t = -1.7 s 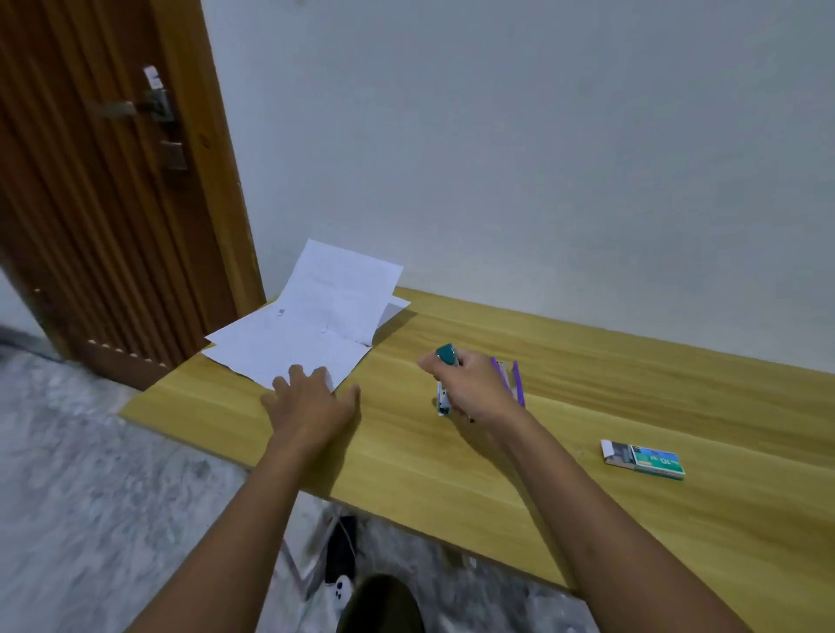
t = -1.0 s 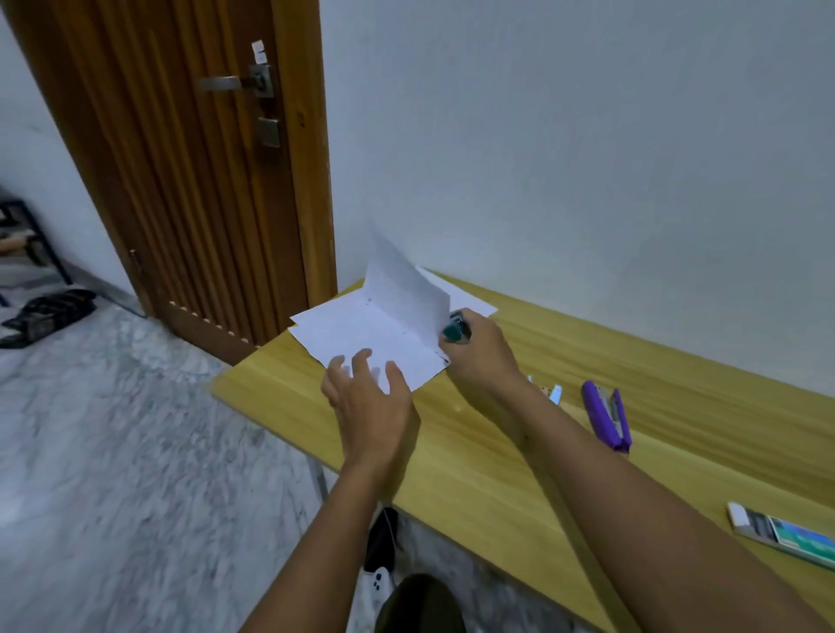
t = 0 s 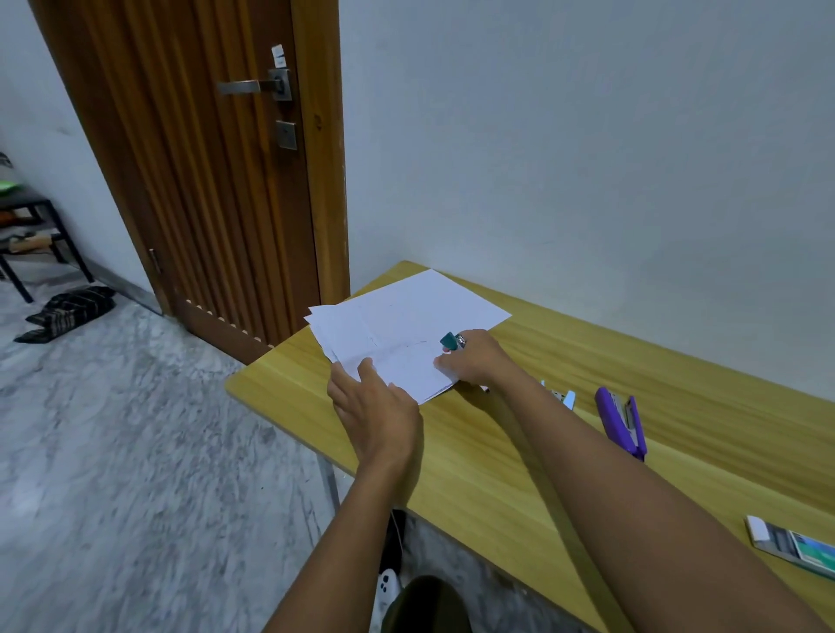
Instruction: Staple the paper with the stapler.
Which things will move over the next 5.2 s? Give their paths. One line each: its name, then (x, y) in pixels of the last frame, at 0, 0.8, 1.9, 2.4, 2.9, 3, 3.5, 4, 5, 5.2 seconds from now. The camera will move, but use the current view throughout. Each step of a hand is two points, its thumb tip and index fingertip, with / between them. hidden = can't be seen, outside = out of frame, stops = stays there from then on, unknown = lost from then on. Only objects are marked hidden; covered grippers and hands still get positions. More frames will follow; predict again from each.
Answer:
creased white paper sheet: (398, 339) (417, 320) (462, 340) (444, 341) (442, 344) (441, 344) (438, 346) (440, 343) (392, 347) (394, 355)
green and metal stapler: (454, 343) (517, 367) (533, 459) (509, 457) (500, 457) (501, 457) (502, 448) (528, 425) (594, 428) (685, 433)
left hand: (391, 383)/(367, 359) (424, 333)/(439, 355) (465, 355)/(477, 357) (450, 354)/(462, 356) (448, 355)/(460, 358) (445, 354)/(457, 356) (442, 352)/(447, 353) (422, 354)/(428, 354) (450, 385)/(415, 359) (604, 423)/(572, 380)
right hand: (443, 361)/(458, 358) (469, 332)/(474, 343) (497, 384)/(483, 410) (482, 374)/(453, 398) (465, 369)/(452, 409) (463, 368)/(450, 409) (475, 365)/(457, 400) (490, 373)/(495, 390) (561, 395)/(560, 406) (648, 403)/(643, 404)

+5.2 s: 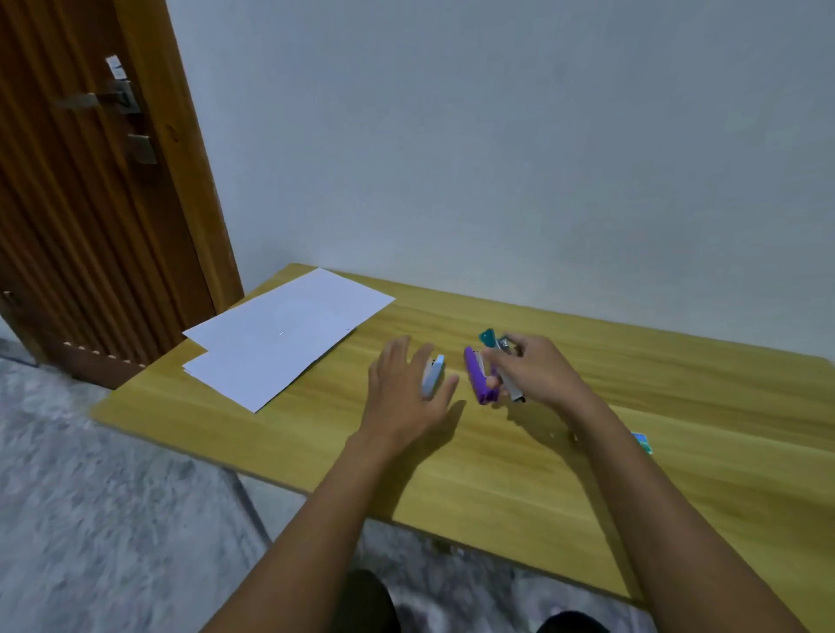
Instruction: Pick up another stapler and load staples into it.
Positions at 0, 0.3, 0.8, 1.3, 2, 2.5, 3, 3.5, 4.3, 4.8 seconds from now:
green and metal stapler: (504, 365) (553, 356) (548, 326) (542, 314) (549, 317) stops
purple stapler: (479, 376) (479, 376) (479, 376) (479, 376) (491, 358) (487, 351) (514, 359) (510, 366) (491, 374) (501, 378)
left hand: (454, 373)/(431, 343) (503, 381)/(489, 361) (501, 382)/(485, 362) (500, 382)/(481, 354) (503, 364)/(477, 333) (465, 314)/(478, 332) (513, 312)/(516, 354) (520, 339)/(528, 354) (508, 357)/(514, 369) (511, 393)/(497, 368)
right hand: (486, 349)/(487, 352) (544, 362)/(562, 370) (537, 336)/(561, 316) (529, 316)/(543, 314) (496, 346)/(499, 335) (521, 336)/(518, 321) (525, 329)/(514, 316) (525, 329)/(514, 310) (506, 334)/(494, 319) (507, 343)/(500, 329)

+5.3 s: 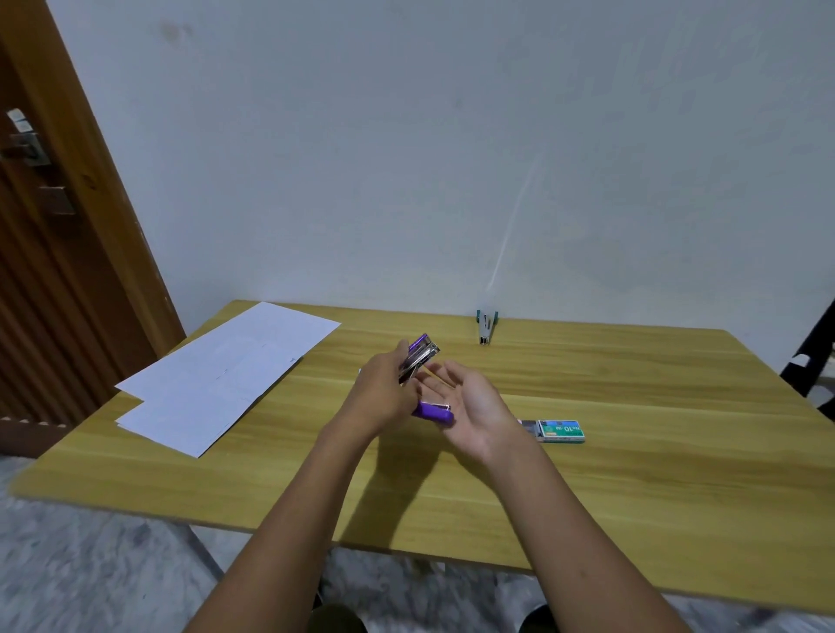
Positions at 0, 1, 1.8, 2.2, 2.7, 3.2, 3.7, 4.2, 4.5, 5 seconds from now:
purple stapler: (420, 382) (429, 396) (454, 410) (459, 407) (458, 403) (452, 402) (442, 400) stops
small strip of staples: hidden hidden hidden hidden hidden (466, 362) (450, 361) (450, 360) (448, 361) hidden
left hand: (412, 380)/(415, 348) (430, 405)/(433, 376) (455, 425)/(449, 383) (466, 421)/(467, 380) (466, 409)/(463, 371) (463, 412)/(470, 366) (456, 410)/(464, 363) (458, 412)/(464, 364) (457, 411)/(463, 364) (455, 419)/(462, 375)
right hand: (438, 364)/(421, 365) (499, 392)/(474, 379) (525, 432)/(523, 432) (523, 419)/(519, 427) (521, 408)/(527, 411) (469, 368)/(469, 359) (451, 361)/(449, 356) (451, 355)/(450, 352) (450, 358)/(446, 355) (450, 360)/(455, 349)

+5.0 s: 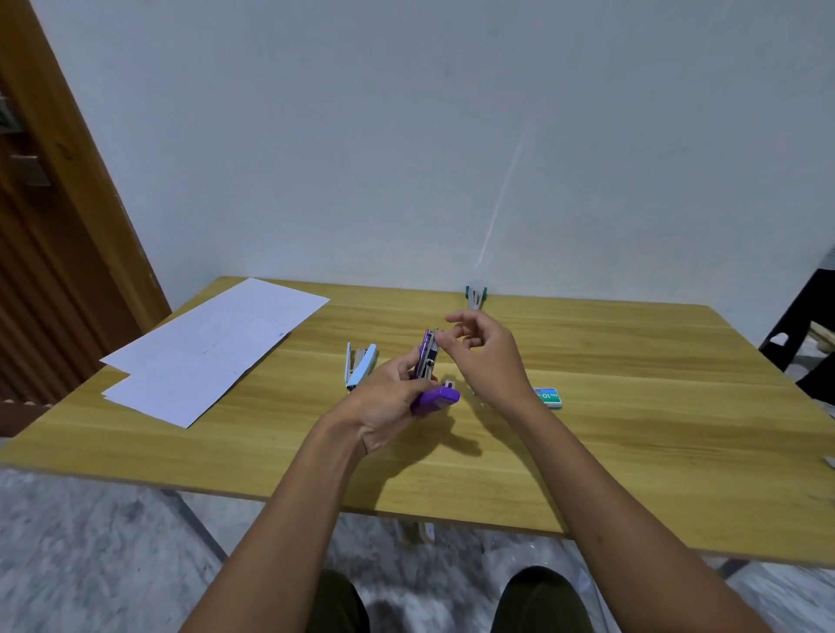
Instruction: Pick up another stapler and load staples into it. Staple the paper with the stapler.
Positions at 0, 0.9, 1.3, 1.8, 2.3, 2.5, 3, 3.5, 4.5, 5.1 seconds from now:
creased white paper sheet: (198, 367) (198, 367) (198, 367) (193, 360) (189, 355) (184, 341) (175, 309) (239, 309) (267, 318) (275, 319)
purple stapler: (429, 373) (418, 366) (373, 363) (287, 362) (269, 354) (274, 349) (301, 348) (334, 354) (274, 404) (274, 408)
left hand: (443, 388)/(450, 346) (409, 341)/(435, 353) (295, 354)/(276, 345) (239, 382)/(212, 382) (218, 373)/(202, 368) (178, 355)/(190, 370) (203, 325)/(210, 320) (216, 331)/(239, 333) (233, 352)/(245, 371) (239, 353)/(260, 384)
right hand: (437, 331)/(443, 320) (415, 337)/(413, 341) (348, 332)/(360, 354) (259, 358)/(269, 366) (240, 349)/(248, 343) (237, 336)/(251, 331) (256, 324)/(273, 325) (290, 329)/(305, 327) (247, 361)/(240, 402) (244, 364)/(237, 399)

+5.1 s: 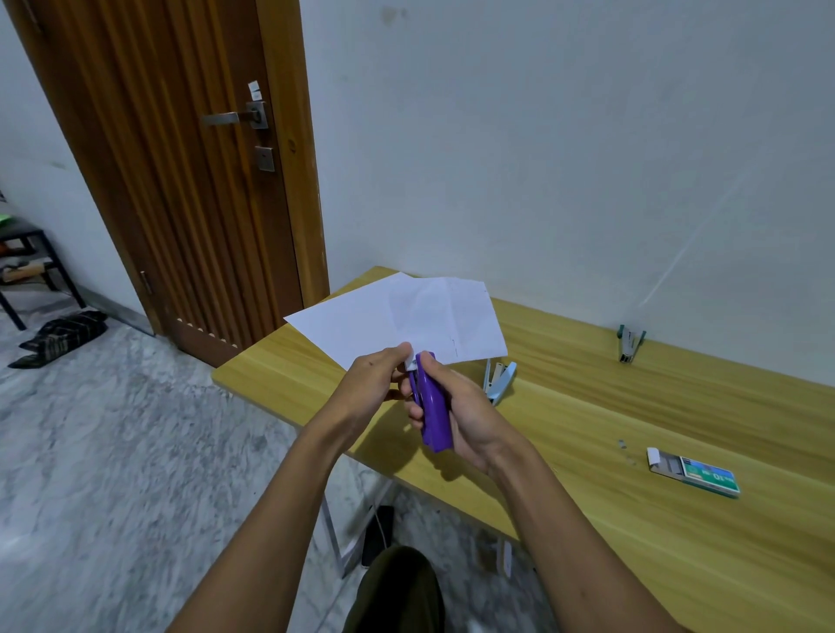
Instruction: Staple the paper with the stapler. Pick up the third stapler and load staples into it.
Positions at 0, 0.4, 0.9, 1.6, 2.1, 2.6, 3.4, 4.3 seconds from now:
creased white paper sheet: (446, 320) (450, 317) (442, 322) (455, 318) (462, 320) (400, 321) (394, 338) (394, 338)
purple stapler: (432, 402) (432, 400) (428, 401) (433, 401) (435, 402) (453, 404) (579, 344) (588, 332)
left hand: (407, 342)/(418, 375) (403, 339)/(430, 373) (397, 331)/(427, 371) (432, 382)/(439, 373) (432, 380)/(441, 383) (376, 324)/(382, 345) (518, 386)/(502, 353) (506, 380)/(498, 354)
right hand: (415, 354)/(401, 384) (414, 352)/(401, 377) (409, 353)/(398, 382) (411, 353)/(394, 379) (416, 355)/(399, 376) (429, 366)/(424, 392) (574, 356)/(591, 346) (583, 350)/(591, 340)

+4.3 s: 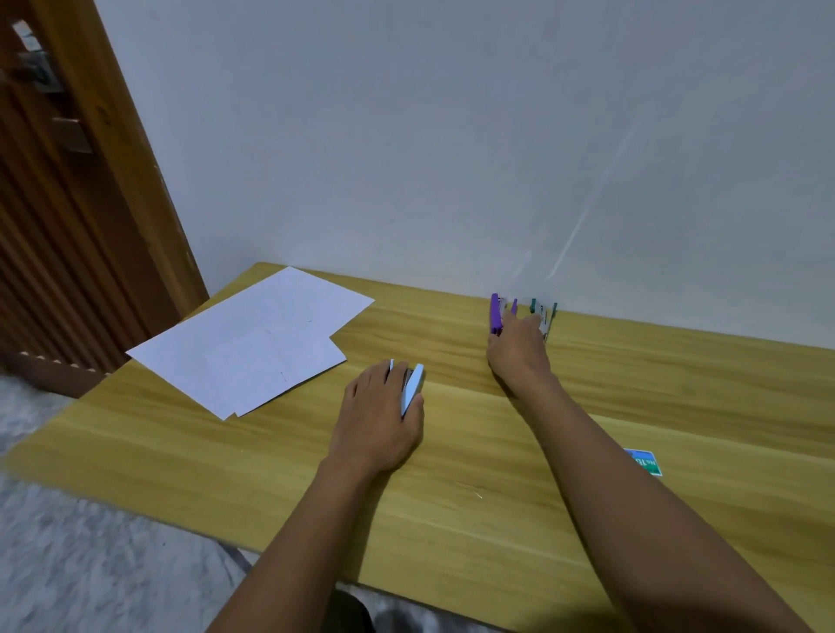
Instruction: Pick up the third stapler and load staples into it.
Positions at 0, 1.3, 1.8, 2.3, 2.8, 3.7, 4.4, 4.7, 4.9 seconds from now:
light blue stapler: (410, 388) (448, 396) (424, 394) (413, 380) (416, 396) (399, 424) (435, 402) (477, 392) (487, 395)
left hand: (417, 389)/(406, 358) (402, 348)/(414, 351) (384, 347)/(393, 342) (373, 340)/(378, 323) (366, 340)/(383, 331) (388, 334)/(419, 348) (442, 378)/(454, 383) (457, 403)/(469, 375) (451, 404)/(472, 369)
right hand: (498, 335)/(505, 321) (494, 351)/(483, 351) (461, 391)/(469, 378) (455, 401)/(465, 372) (441, 465)/(434, 402) (442, 409)/(433, 392) (466, 368)/(446, 363) (470, 383)/(452, 378) (475, 386)/(456, 378)

